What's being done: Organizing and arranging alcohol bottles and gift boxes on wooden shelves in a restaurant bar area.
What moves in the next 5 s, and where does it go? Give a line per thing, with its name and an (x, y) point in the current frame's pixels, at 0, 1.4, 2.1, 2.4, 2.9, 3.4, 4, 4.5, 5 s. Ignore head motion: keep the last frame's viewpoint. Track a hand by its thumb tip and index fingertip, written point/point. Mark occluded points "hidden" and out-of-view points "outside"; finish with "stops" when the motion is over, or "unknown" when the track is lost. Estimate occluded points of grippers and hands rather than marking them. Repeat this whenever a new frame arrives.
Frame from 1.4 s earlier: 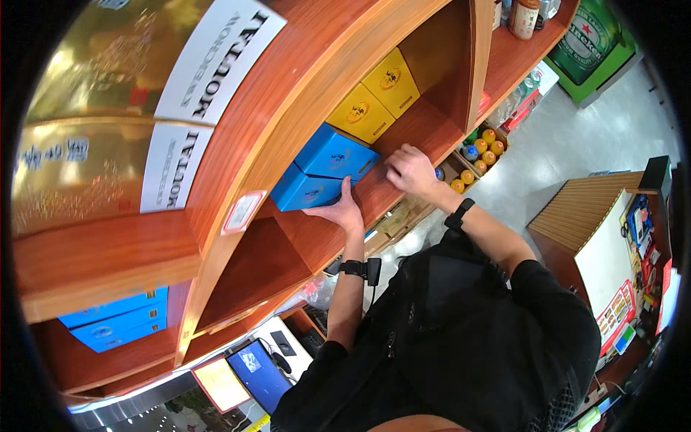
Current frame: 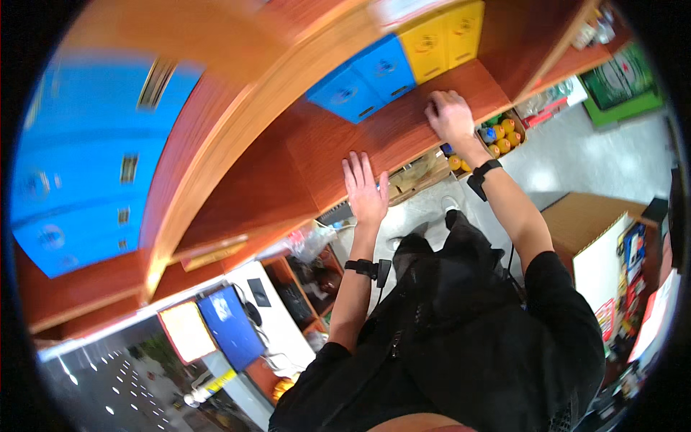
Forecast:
gold gift box with maroon top: hidden (213, 253) (213, 253) (213, 253) (213, 253) (226, 236) (240, 240) (232, 242) (212, 248)
left hand: (384, 174)/(360, 154) (404, 382)/(400, 393) (338, 332)/(342, 329) (262, 322)/(269, 310) (196, 276)/(202, 258) (214, 245)/(219, 233) (218, 248)/(216, 236) (221, 243)/(219, 233) (217, 242)/(211, 233)
right hand: (429, 106)/(434, 102) (360, 199)/(368, 177) (270, 278)/(262, 267) (226, 247)/(232, 231) (208, 228)/(213, 216) (211, 216)/(215, 214) (229, 213)/(234, 209) (223, 244)/(229, 222) (213, 260)/(207, 222)

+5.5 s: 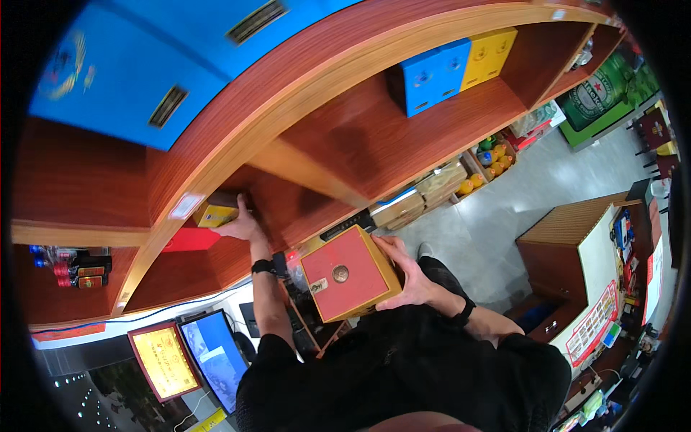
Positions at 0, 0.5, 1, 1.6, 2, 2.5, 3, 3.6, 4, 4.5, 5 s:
blue liquor box: (421, 83) (421, 83) (421, 83) (421, 83) (421, 83) (421, 83) (421, 83) (421, 83) (421, 83) (432, 85) (465, 101)
blue liquor box: (451, 70) (451, 70) (451, 70) (451, 70) (451, 70) (451, 70) (451, 70) (451, 70) (451, 70) (462, 77) (504, 98)
gold gift box with maroon top: (349, 274) (454, 172) (463, 137) (479, 135) (464, 138) (409, 140) (398, 120) (402, 113) stops
small yellow and silver box: (217, 211) (260, 230) (381, 283) (395, 140) (396, 132) hidden hidden hidden hidden hidden hidden
left hand: (241, 199)/(207, 223) (287, 226)/(253, 240) (413, 272)/(376, 273) (417, 131)/(376, 145) (386, 145)/(381, 143) (359, 139)/(372, 127) (359, 146)/(363, 131) (409, 177)/(398, 178) (507, 93)/(499, 71) (458, 79)/(452, 37) (497, 104)/(489, 60)
right hand: (376, 312)/(373, 237) (465, 224)/(482, 147) (480, 165)/(475, 113) (492, 167)/(479, 112) (479, 173)/(467, 132) (426, 162)/(425, 125) (416, 142)/(424, 111) (468, 82)/(465, 67) (474, 61)/(463, 45) (492, 62)/(484, 50) (535, 89)/(526, 72)

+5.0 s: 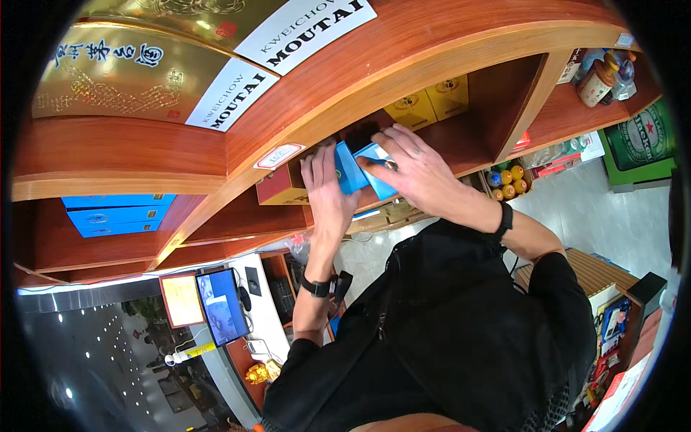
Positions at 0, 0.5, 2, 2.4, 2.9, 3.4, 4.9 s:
blue liquor box: (345, 168) (421, 126) (413, 129) stops
blue liquor box: (378, 171) (460, 111) (461, 119) stops
gold gift box with maroon top: (283, 186) (283, 186) (318, 179) (343, 160) (369, 128) (358, 129) (372, 155)
left hand: (354, 184)/(334, 143) (429, 147)/(420, 102) (311, 182)/(314, 176) (329, 175)/(333, 167) (360, 131)/(366, 125) (354, 141)/(359, 136) (357, 288)/(351, 284)
right hand: (391, 174)/(368, 159) (456, 130)/(439, 104) (390, 214)/(384, 183) (393, 209)/(390, 176) (383, 173)/(404, 158) (400, 159)/(404, 161) (355, 248)/(358, 246)

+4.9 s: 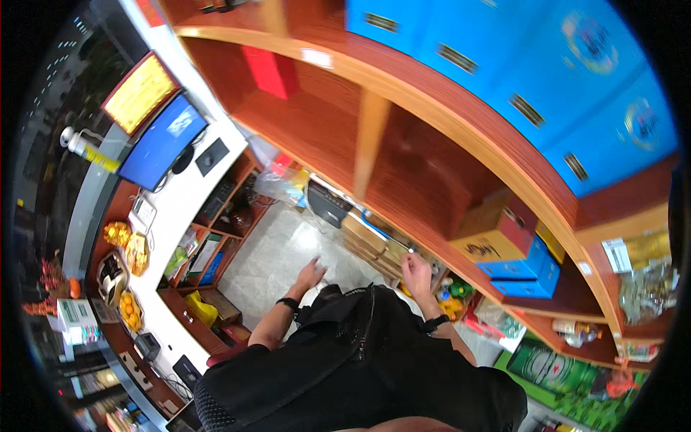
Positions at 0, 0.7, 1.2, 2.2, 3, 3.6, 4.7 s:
red gift bag: (271, 71) (271, 71) (267, 70) (270, 58) (288, 96) (345, 217) (468, 169)
left hand: (322, 271)/(316, 261) (252, 322)/(253, 324) (211, 282)/(217, 290) (166, 253)/(168, 257) (252, 111)/(269, 85) (336, 242)/(344, 211) (461, 169)/(459, 146)
right hand: (402, 258)/(403, 258) (262, 79)/(293, 61) (253, 83)/(279, 69) (247, 83)/(274, 71) (259, 130)/(278, 114) (357, 258)/(391, 222) (463, 196)/(479, 201)

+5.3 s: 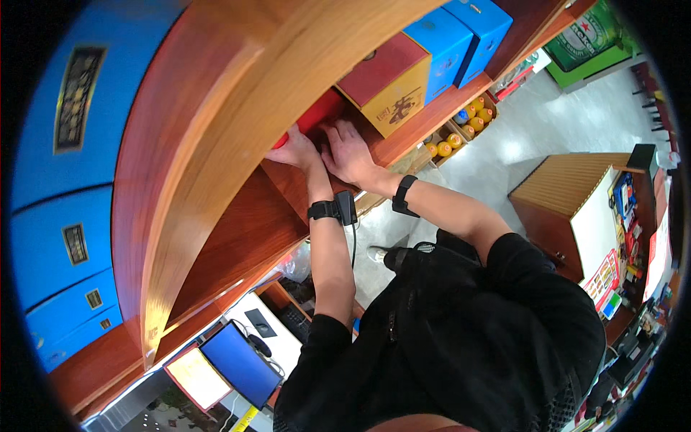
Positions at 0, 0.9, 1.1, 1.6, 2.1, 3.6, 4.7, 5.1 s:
red gift bag: (313, 117) (280, 155) stops
left hand: (285, 115)/(257, 129) (371, 330)/(374, 329) (387, 368)/(389, 367) (363, 338)/(367, 334) (256, 348)/(251, 346) (215, 278)/(202, 279) (217, 281)/(201, 279) (226, 299)/(208, 289)
right hand: (324, 149)/(327, 119) (329, 172)/(327, 147) (353, 171)/(352, 149) (336, 232)/(339, 215) (323, 238)/(330, 215) (376, 320)/(379, 313) (363, 344)/(366, 343) (383, 370)/(390, 366)

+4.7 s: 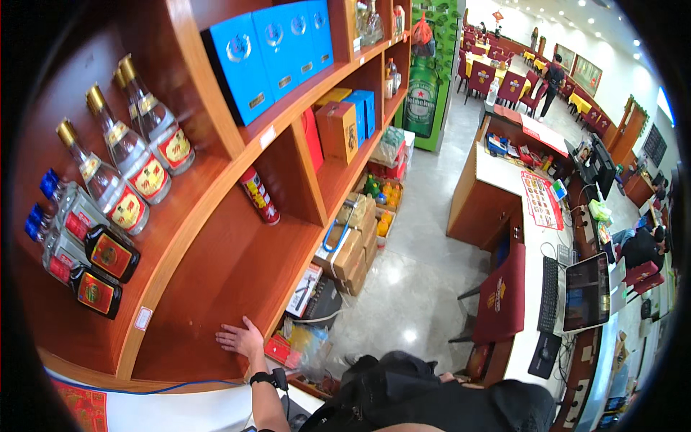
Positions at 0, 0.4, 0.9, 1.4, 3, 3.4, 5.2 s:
left hand: (243, 319)/(221, 326) (258, 333)/(231, 335) (286, 359)/(239, 341) (283, 353)/(238, 338) (211, 319)/(193, 323) (345, 286)/(327, 286) (456, 372)/(458, 370)
right hand: (429, 381)/(431, 382) (463, 328)/(465, 320) (503, 342)/(515, 328) (455, 394)/(452, 399) (517, 262)/(529, 264) (503, 278)/(514, 279) (410, 306)/(397, 306)

